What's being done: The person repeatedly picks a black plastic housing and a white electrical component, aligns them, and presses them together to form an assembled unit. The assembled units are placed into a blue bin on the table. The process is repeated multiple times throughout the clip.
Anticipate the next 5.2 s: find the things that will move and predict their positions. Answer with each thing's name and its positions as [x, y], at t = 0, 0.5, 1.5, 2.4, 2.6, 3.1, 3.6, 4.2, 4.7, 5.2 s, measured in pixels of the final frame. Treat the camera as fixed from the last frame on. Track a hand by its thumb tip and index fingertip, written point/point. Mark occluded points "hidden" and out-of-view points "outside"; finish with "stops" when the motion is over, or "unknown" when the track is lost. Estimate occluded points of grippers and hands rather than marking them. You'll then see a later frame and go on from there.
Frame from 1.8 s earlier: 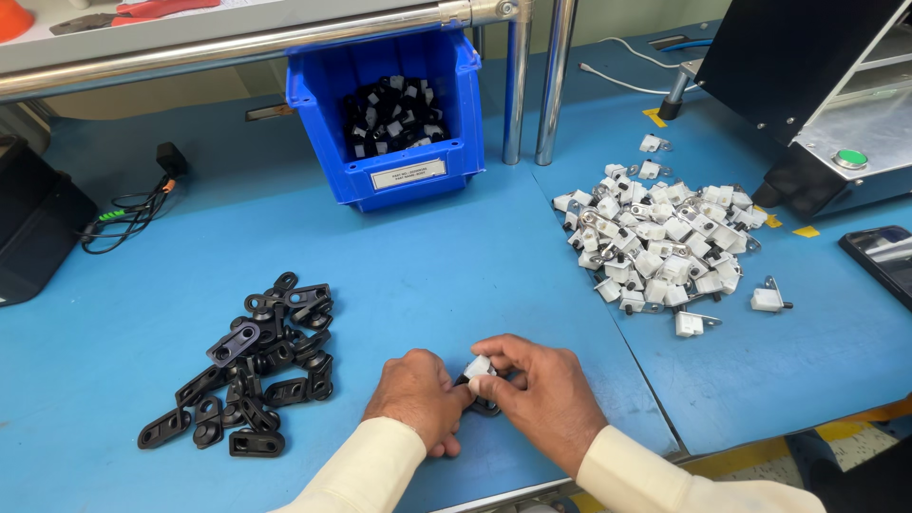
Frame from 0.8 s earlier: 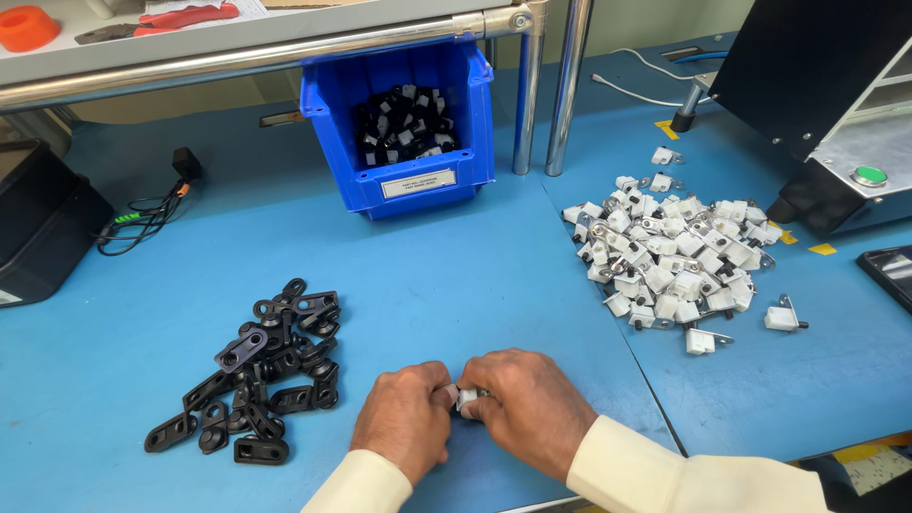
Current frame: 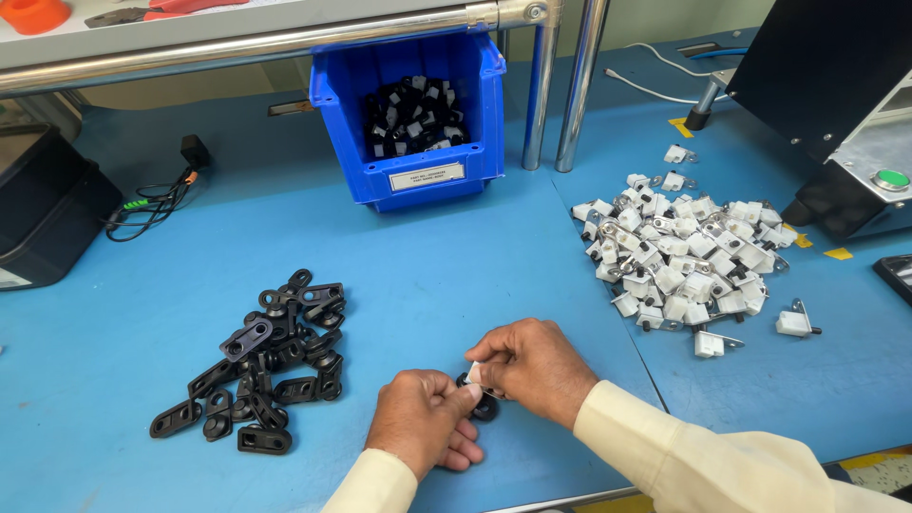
black plastic housing: [480, 400] [481, 407] [462, 394] [455, 381] [442, 375] [453, 371] [461, 374] [455, 365] [467, 382] [468, 370]
white component with metal tab: [475, 376] [475, 381] [459, 380] [448, 378] [437, 375] [450, 371] [459, 375] [452, 365] [468, 384] [468, 368]
left hand: [474, 387]/[471, 414] [473, 393]/[477, 409] [468, 394]/[474, 414] [463, 383]/[449, 368] [448, 379]/[436, 362] [463, 377]/[445, 356] [470, 380]/[452, 361] [462, 366]/[440, 356] [469, 384]/[468, 369] [457, 365]/[464, 374]
right hand: [476, 372]/[473, 362] [474, 372]/[480, 363] [457, 360]/[467, 367] [473, 371]/[466, 372] [474, 395]/[458, 375] [467, 366]/[464, 384] [473, 354]/[472, 386] [483, 344]/[471, 375] [485, 362]/[488, 374] [483, 347]/[483, 372]

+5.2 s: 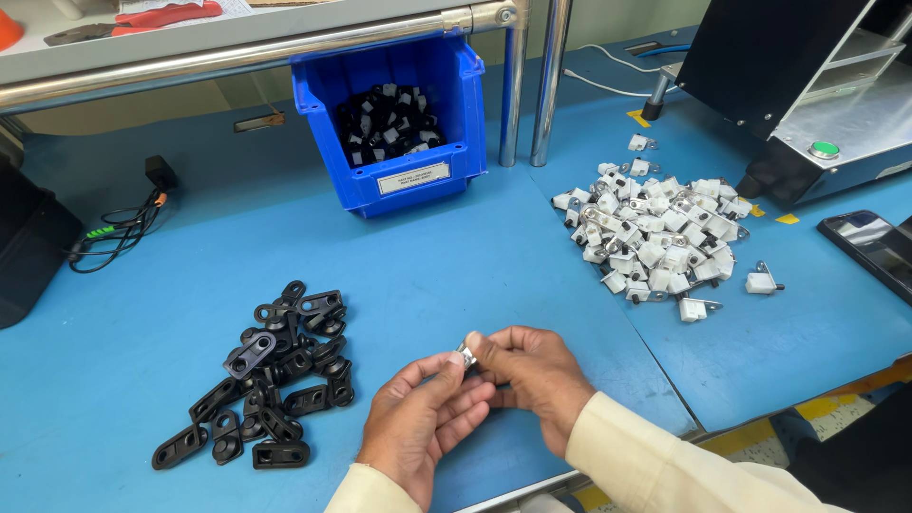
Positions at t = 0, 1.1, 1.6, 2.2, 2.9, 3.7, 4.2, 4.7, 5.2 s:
black plastic housing: [465, 359] [469, 350] [472, 358] [477, 371] [480, 373] [463, 315] hidden hidden hidden
white component with metal tab: [465, 358] [469, 350] [472, 358] [477, 371] [480, 373] [454, 323] hidden hidden hidden
black plastic housing: hidden hidden hidden hidden hidden hidden hidden [335, 342] [477, 338]
left hand: [454, 355]/[460, 364] [464, 352]/[465, 369] [472, 359]/[469, 373] [475, 368]/[471, 381] [473, 367]/[471, 383] [459, 387]/[444, 371] [262, 359]/[254, 344] [361, 350]/[350, 339] [462, 333]/[464, 325]
right hand: [477, 335]/[478, 360] [490, 338]/[483, 363] [493, 334]/[485, 357] [493, 341]/[488, 363] [505, 372]/[488, 342] [472, 299]/[459, 291] [523, 338]/[509, 319] [497, 366]/[484, 350] [478, 344]/[475, 322]

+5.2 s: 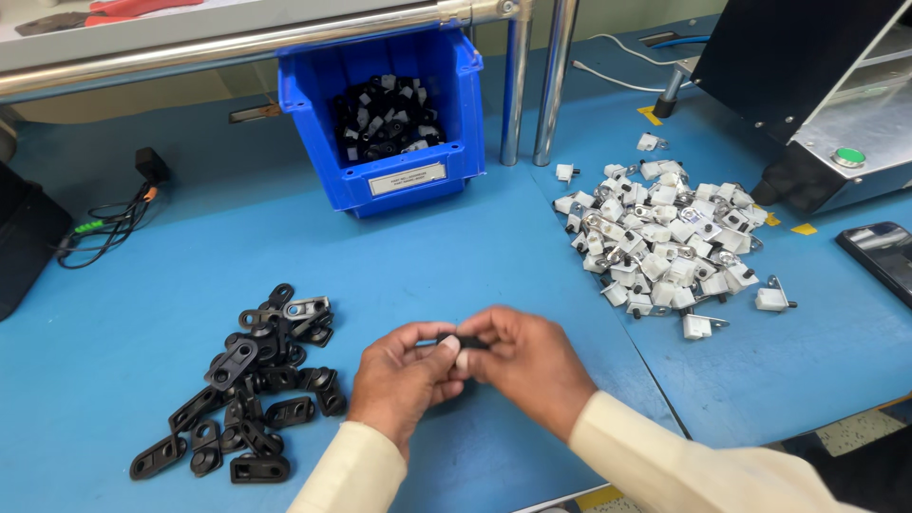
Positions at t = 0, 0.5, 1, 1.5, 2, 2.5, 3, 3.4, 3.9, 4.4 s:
black plastic housing: [465, 346] [466, 384] [473, 386] [472, 389] [483, 377] [482, 381] [469, 383] [470, 379] [476, 374] [471, 380]
white component with metal tab: [698, 326] [699, 325] [555, 337] [527, 333] [491, 334] [482, 360] [476, 375] [472, 367] [474, 353] [469, 357]
left hand: [449, 341]/[453, 332] [464, 373]/[460, 353] [468, 370]/[455, 359] [459, 383]/[447, 382] [468, 367]/[457, 379] [467, 374]/[461, 392] [453, 366]/[458, 388] [457, 370]/[455, 386] [489, 371]/[461, 396] [456, 364]/[459, 387]
right hand: [465, 353]/[464, 329] [678, 339]/[699, 314] [559, 336]/[560, 322] [524, 348]/[529, 320] [492, 345]/[493, 323] [484, 371]/[485, 341] [479, 388]/[471, 366] [470, 379]/[466, 351] [476, 354]/[471, 345] [471, 361]/[468, 345]

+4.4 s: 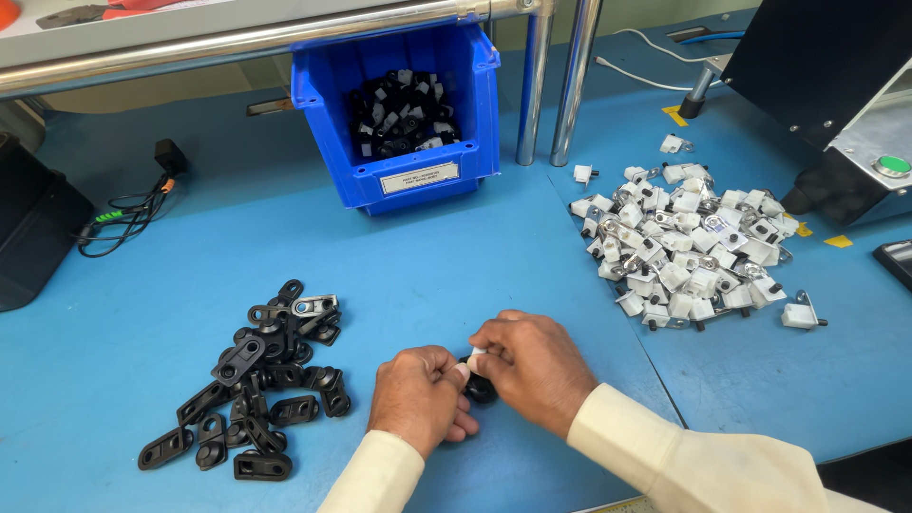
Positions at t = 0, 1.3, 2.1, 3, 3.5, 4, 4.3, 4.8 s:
black plastic housing: [479, 383] [478, 386] [455, 378] [474, 379] [477, 378] [474, 371] [471, 366] [466, 365]
white component with metal tab: [477, 361] [466, 373] [454, 372] [472, 379] [475, 376] [471, 370] [469, 366] [463, 364]
left hand: [464, 367]/[467, 389] [476, 382]/[464, 355] [467, 377]/[454, 348] [485, 385]/[471, 354] [489, 382]/[473, 352] [487, 374]/[470, 350] [482, 369]/[461, 346] [482, 362]/[459, 348]
right hand: [479, 364]/[477, 347] [471, 355]/[486, 378] [493, 366]/[479, 375] [481, 354]/[484, 380] [485, 360]/[490, 388] [488, 357]/[489, 383] [508, 343]/[489, 374] [500, 344]/[487, 370]

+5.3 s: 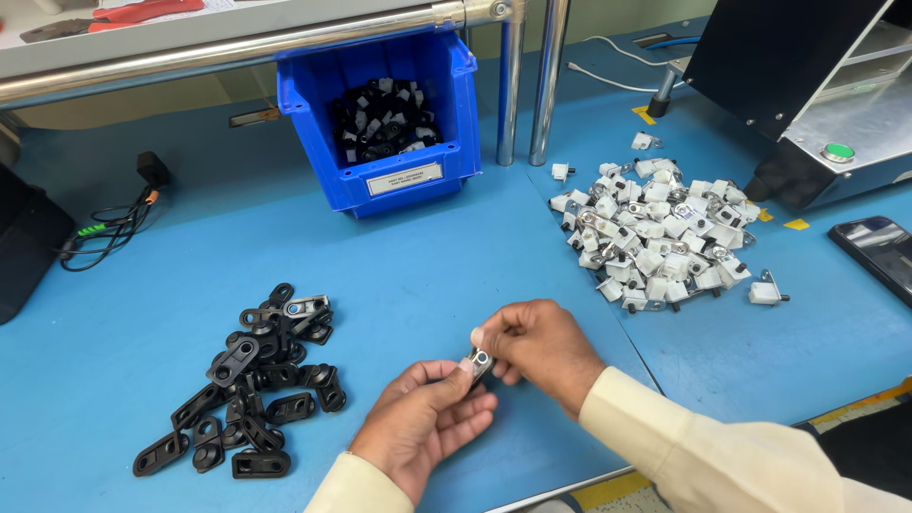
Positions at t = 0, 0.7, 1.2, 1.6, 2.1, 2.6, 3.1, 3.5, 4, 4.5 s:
black plastic housing: [476, 368] [472, 353] [475, 363] [479, 372] [478, 365] [478, 364] [471, 359] [473, 356] stops
white component with metal tab: [476, 366] [472, 353] [475, 363] [479, 372] [479, 364] [478, 363] [466, 354] [463, 354] [467, 351] [464, 343]
left hand: [466, 364]/[464, 370] [468, 353]/[469, 361] [482, 363]/[474, 368] [487, 370]/[476, 373] [482, 363]/[470, 371] [474, 356]/[470, 368] [470, 363]/[460, 347] [465, 351]/[457, 356] [462, 349]/[454, 358] [475, 360]/[458, 350]
right hand: [478, 335]/[481, 347] [491, 332]/[480, 359] [490, 339]/[487, 357] [489, 343]/[489, 355] [502, 349]/[491, 343] [500, 372]/[483, 333] [489, 355]/[480, 339] [484, 341]/[473, 335] [482, 361]/[474, 329] [489, 346]/[478, 329]

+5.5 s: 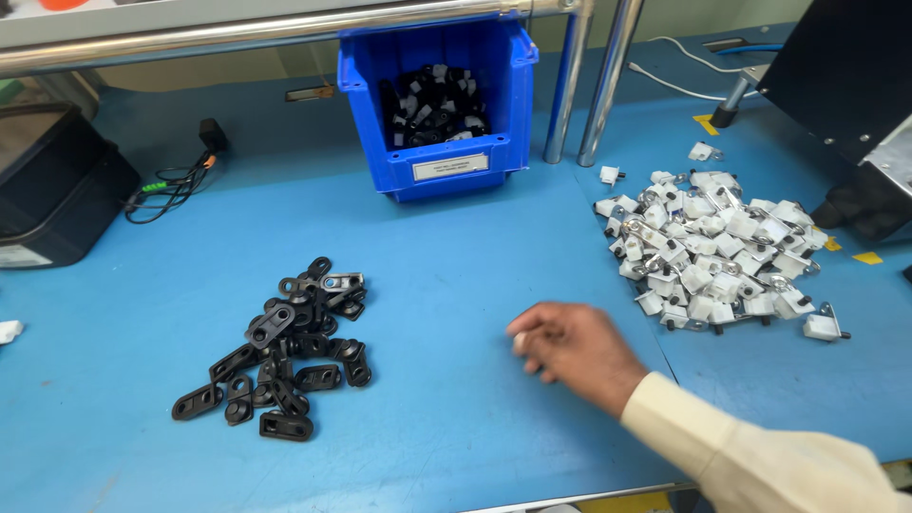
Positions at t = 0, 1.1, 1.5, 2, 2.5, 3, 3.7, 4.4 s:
black plastic housing: [271, 325] [253, 329] [383, 359] [473, 404] [500, 366] [498, 365] [488, 367] [492, 373]
white component with metal tab: [610, 175] [610, 172] [564, 206] [513, 326] [516, 349] [507, 355] [497, 359] [494, 356]
left hand: [189, 169]/[233, 203] [259, 339]/[245, 322] [381, 365]/[376, 316] [463, 399]/[469, 368] [495, 360]/[476, 347] [486, 362]/[476, 361] [469, 358]/[472, 385] [470, 364]/[473, 393]
right hand: [529, 338]/[515, 333] [606, 184]/[600, 163] [552, 207]/[558, 198] [513, 333]/[509, 310] [511, 357]/[511, 339] [503, 365]/[504, 341] [495, 370]/[494, 348] [495, 369]/[490, 340]

